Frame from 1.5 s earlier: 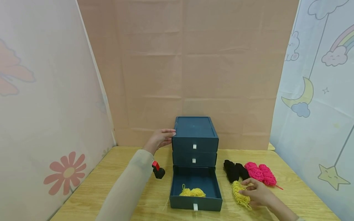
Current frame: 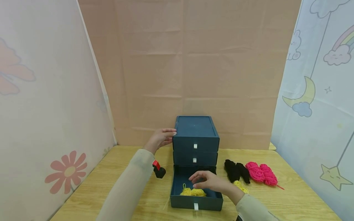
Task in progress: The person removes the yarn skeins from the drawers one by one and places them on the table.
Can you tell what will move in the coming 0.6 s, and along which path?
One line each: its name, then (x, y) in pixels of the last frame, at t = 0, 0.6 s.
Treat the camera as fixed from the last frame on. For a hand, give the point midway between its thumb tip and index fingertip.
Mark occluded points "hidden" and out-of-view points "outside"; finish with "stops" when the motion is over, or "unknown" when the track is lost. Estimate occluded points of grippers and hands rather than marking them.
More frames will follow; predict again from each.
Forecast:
right hand: (195, 185) (194, 196)

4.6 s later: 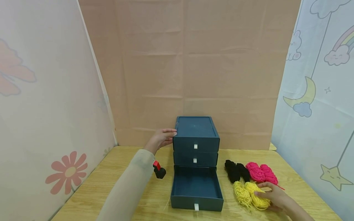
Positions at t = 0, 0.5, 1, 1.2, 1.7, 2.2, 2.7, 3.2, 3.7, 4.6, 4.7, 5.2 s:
dark blue drawer with white pull tab: (196, 190) (196, 190) (196, 190) (196, 190) (196, 190) (196, 190) (196, 190) (196, 189) (196, 186) (196, 177) (196, 176) (195, 172)
right hand: (260, 193) (262, 191) (265, 176) (264, 168) (237, 169) (207, 201) (200, 214) (198, 214) (199, 210) (197, 189) (197, 187) (196, 179)

